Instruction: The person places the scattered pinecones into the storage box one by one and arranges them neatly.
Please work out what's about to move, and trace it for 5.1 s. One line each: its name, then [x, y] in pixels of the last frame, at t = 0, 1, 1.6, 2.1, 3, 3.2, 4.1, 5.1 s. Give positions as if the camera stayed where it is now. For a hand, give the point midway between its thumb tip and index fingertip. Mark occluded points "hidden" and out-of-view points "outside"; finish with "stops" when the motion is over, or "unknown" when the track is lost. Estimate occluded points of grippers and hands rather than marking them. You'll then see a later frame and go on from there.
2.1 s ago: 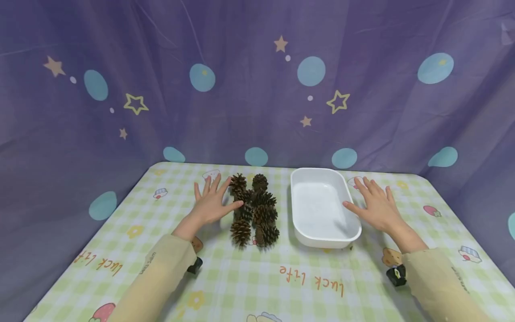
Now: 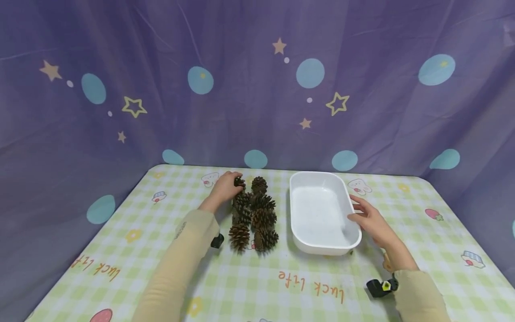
brown pinecone: [239, 183] [239, 176] [258, 169] [282, 171] [317, 181] [322, 184] [326, 190] [329, 189]
left hand: [237, 180] [234, 174] [257, 165] [281, 167] [315, 179] [319, 182] [322, 188] [323, 186]

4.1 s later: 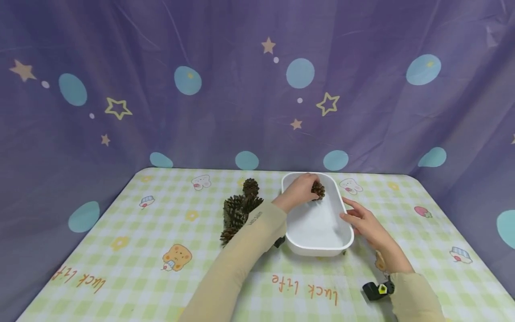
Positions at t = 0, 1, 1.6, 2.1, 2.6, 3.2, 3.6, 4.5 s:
left hand: [314, 189] [315, 186] [306, 181] [289, 174] [267, 173] [250, 178] [241, 186] [238, 196]

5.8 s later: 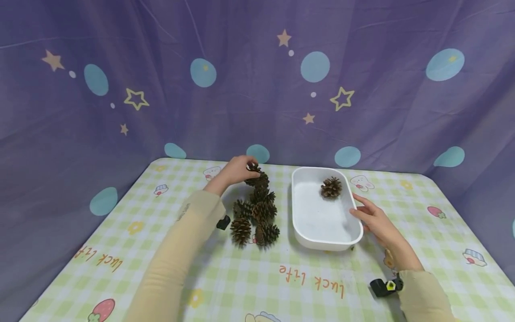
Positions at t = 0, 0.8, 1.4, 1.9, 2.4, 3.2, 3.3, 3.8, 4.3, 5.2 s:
brown pinecone: [253, 174] [278, 171] [299, 172] [307, 180] [311, 184] [311, 185] [311, 185] [312, 184] stops
left hand: [254, 169] [279, 168] [300, 169] [306, 176] [310, 181] [310, 181] [309, 180] [310, 179] [308, 178] [271, 165]

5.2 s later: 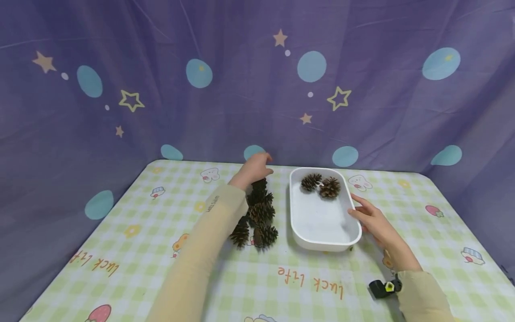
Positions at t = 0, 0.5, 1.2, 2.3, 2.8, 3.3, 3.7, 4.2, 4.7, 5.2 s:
brown pinecone: [259, 185] [259, 185] [266, 179] [265, 166] [280, 167] [297, 169] [309, 181] [320, 190] [328, 197] [332, 199]
left hand: [268, 166] [261, 171] [263, 180] [264, 164] [278, 164] [295, 167] [307, 179] [317, 189] [326, 195] [329, 199]

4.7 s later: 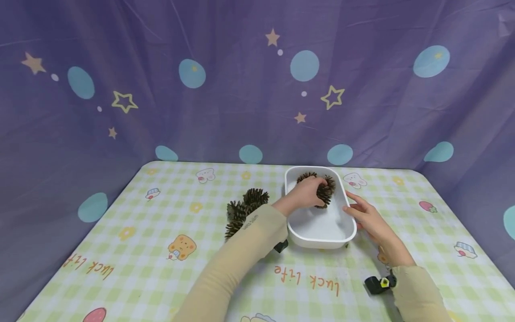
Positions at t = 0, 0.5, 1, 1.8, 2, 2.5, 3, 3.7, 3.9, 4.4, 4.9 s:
left hand: [321, 194] [323, 197] [324, 197] [320, 196] [316, 195] [305, 190] [281, 185] [263, 194] [262, 195] [262, 194] [263, 188]

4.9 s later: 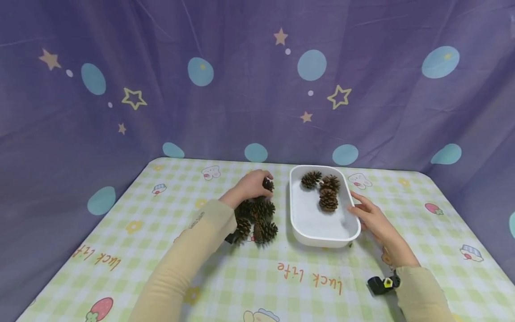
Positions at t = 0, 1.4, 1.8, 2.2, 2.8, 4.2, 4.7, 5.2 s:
brown pinecone: [266, 185] [298, 172] [305, 181] [307, 189] [308, 192] [308, 194] stops
left hand: [268, 186] [300, 168] [307, 178] [309, 186] [309, 189] [308, 194] [297, 186] [278, 194]

